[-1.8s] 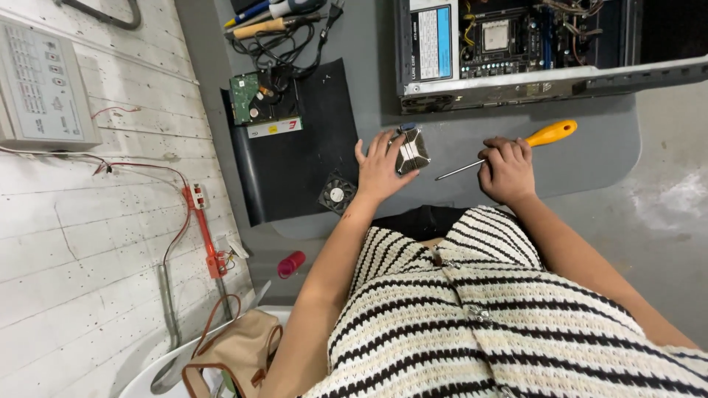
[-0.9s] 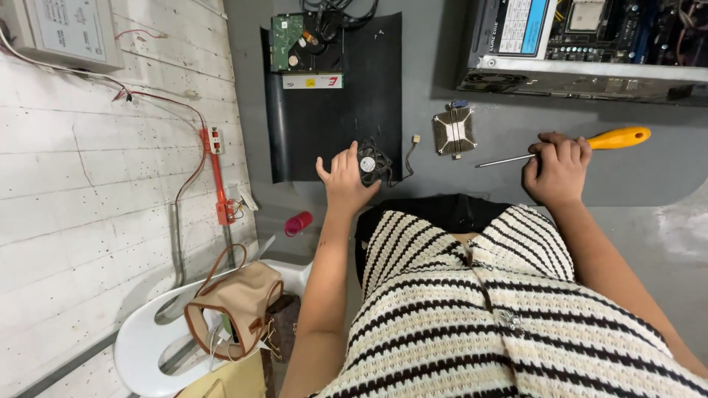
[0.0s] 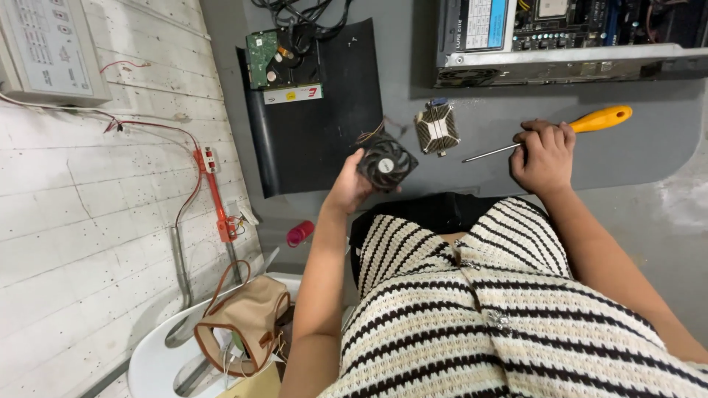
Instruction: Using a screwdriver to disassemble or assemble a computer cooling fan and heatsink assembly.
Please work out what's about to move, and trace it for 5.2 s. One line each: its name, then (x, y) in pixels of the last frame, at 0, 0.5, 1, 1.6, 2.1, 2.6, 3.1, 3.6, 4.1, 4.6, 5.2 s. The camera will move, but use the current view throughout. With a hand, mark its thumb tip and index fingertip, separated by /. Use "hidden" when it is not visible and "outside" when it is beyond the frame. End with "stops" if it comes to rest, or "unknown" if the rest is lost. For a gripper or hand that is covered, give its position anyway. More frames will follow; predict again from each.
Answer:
black cooling fan: (386, 165) (442, 140) (437, 127) stops
yellow-handled screwdriver: (569, 128) (569, 128) (569, 128) (569, 128) (569, 128) (569, 128) (569, 128) (569, 128) (557, 140) (544, 161) (538, 159)
left hand: (366, 145)/(391, 149) (436, 115)/(433, 124) (425, 108)/(420, 111) (428, 123)/(425, 111) (427, 115)/(426, 108) (420, 120)/(421, 109) (420, 120)/(422, 109) (366, 129)/(369, 115) (353, 149)/(353, 148) (421, 150)/(423, 147) (425, 151)/(430, 142)
right hand: (519, 145)/(521, 140) (509, 152)/(521, 128) (459, 140)/(462, 129) (463, 148)/(463, 129) (467, 142)/(464, 128) (465, 145)/(467, 133) (466, 146)/(467, 135) (523, 149)/(524, 128) (603, 142)/(604, 116) (591, 182)/(601, 158) (590, 181)/(610, 158)

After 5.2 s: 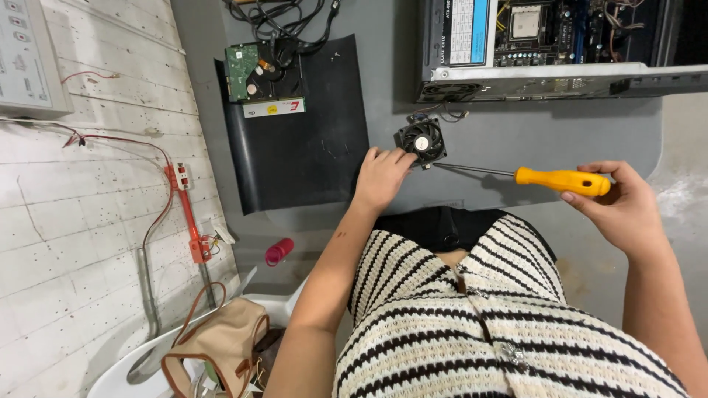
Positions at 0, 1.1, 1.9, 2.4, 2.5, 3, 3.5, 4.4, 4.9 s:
yellow-handled screwdriver: (521, 175) (455, 173) (425, 190) (434, 174) (427, 181) (433, 169) (430, 187) (429, 177) (418, 192)
left hand: (408, 168)/(414, 158) (411, 168)/(411, 160) (403, 167)/(408, 158) (409, 167)/(411, 158) (411, 166)/(411, 158) (407, 166)/(411, 158) (413, 175)/(413, 157) (443, 199)/(432, 143) (416, 168)/(411, 121)
right hand: (568, 196)/(585, 174) (477, 190)/(495, 159) (414, 221)/(428, 177) (432, 206)/(440, 178) (419, 195)/(453, 164) (488, 186)/(436, 174) (424, 197)/(456, 172) (475, 184)/(442, 184) (429, 201)/(442, 176)

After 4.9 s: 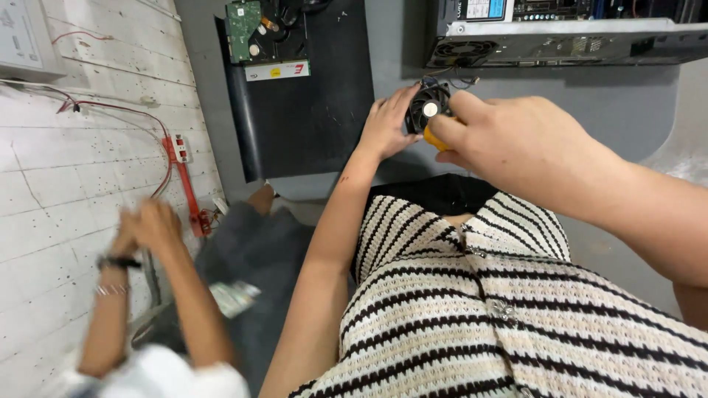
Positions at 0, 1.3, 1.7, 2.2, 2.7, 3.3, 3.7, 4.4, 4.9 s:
black cooling fan: (429, 108) (432, 105) (425, 106) (428, 99) (437, 102) (438, 108) (438, 108) (442, 112) (445, 117)
yellow-handled screwdriver: (434, 137) (443, 141) (448, 106) (451, 122) (455, 112) (527, 106) (574, 131) (567, 110) (565, 130)
left hand: (421, 136)/(418, 86) (423, 134)/(420, 85) (424, 132)/(422, 83) (423, 131)/(423, 81) (429, 132)/(426, 83) (432, 135)/(423, 87) (427, 135)/(426, 88) (440, 146)/(446, 87) (445, 141)/(449, 95)
right hand: (440, 157)/(455, 129) (441, 175)/(434, 110) (438, 117)/(476, 95) (436, 133)/(466, 108) (462, 139)/(467, 124) (554, 105)/(591, 87) (615, 124)/(637, 116) (595, 124)/(620, 104) (586, 146)/(606, 129)

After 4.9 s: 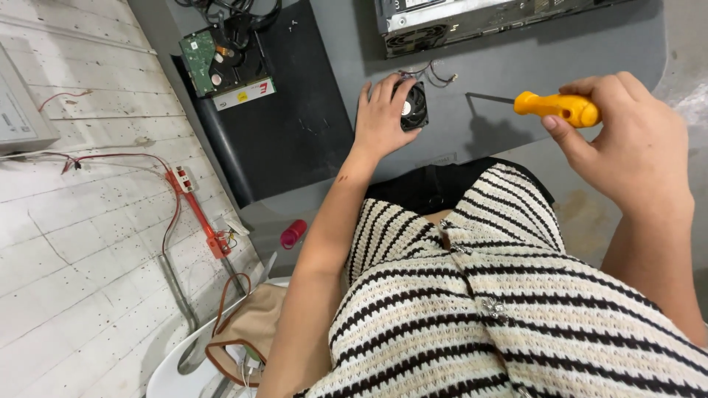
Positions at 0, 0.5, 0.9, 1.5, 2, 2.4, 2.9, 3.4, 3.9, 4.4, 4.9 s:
yellow-handled screwdriver: (527, 104) (516, 109) (500, 97) (524, 117) (549, 110) (543, 116) (515, 130) (478, 134) (475, 136) (465, 135) (449, 120)
left hand: (420, 128)/(412, 81) (379, 122)/(364, 95) (305, 143)/(308, 138) (400, 121)/(403, 121) (422, 123)/(419, 123) (423, 123)/(423, 122) (423, 128)/(424, 118) (421, 130)/(424, 98) (421, 129)/(420, 94) (423, 130)/(420, 93) (437, 155)/(421, 91)
right hand: (551, 118)/(570, 94) (540, 124)/(562, 97) (519, 103)/(537, 74) (623, 123)/(629, 90) (633, 118)/(653, 92) (613, 128)/(646, 102) (556, 149)/(599, 118) (494, 156)/(519, 125) (488, 163)/(523, 124) (473, 161)/(493, 125) (433, 118)/(477, 105)

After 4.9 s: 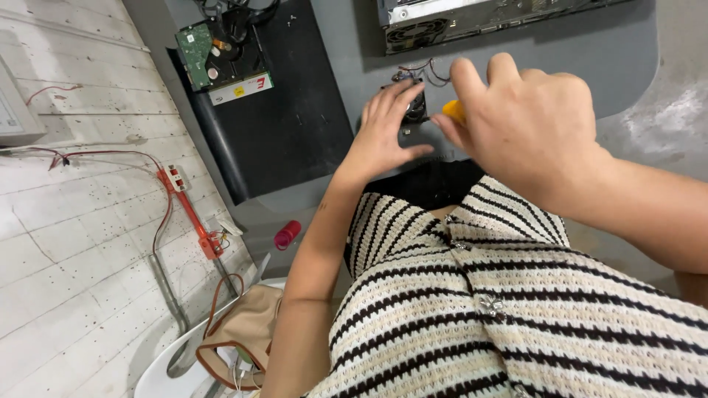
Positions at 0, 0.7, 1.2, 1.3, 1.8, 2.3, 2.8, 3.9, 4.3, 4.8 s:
black cooling fan: (413, 104) (408, 87) (413, 98) (414, 99) (412, 97) (413, 97) (409, 99) (415, 105) stops
yellow-handled screwdriver: (452, 112) (438, 110) (444, 119) (443, 116) (451, 109) (443, 118) (446, 110) (454, 110) (462, 125) (511, 136)
left hand: (438, 150)/(422, 85) (453, 124)/(451, 96) (414, 136)/(421, 71) (419, 131)/(421, 71) (404, 121)/(417, 74) (405, 121)/(419, 77) (414, 121)/(411, 73) (421, 129)/(415, 80) (424, 129)/(417, 81) (419, 129)/(410, 80)
right hand: (436, 110)/(482, 96) (430, 115)/(470, 110) (445, 140)/(483, 114) (414, 138)/(478, 110) (432, 139)/(491, 97) (431, 136)/(478, 114) (508, 118)/(472, 123) (517, 99)/(499, 114) (477, 151)/(492, 126) unknown

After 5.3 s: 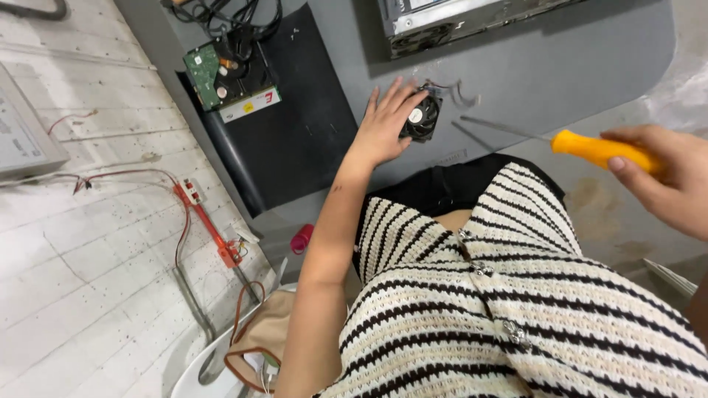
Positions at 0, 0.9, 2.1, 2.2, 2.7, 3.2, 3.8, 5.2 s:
yellow-handled screwdriver: (564, 142) (551, 118) (540, 115) (539, 114) (502, 71) (450, 83) (444, 61) (407, 76)
left hand: (411, 141)/(422, 90) (329, 137)/(321, 127) (401, 94)/(404, 94) (402, 95)/(405, 92) (401, 95)/(405, 89) (404, 94)/(406, 89) (446, 102)/(421, 62) (421, 93)/(412, 64)
right hand: (615, 157)/(607, 133) (583, 139)/(597, 106) (565, 135)/(585, 103) (566, 133)/(585, 98) (559, 84)/(603, 27) (470, 91)/(493, 48) (406, 76)/(482, 36) (402, 85)/(443, 61)

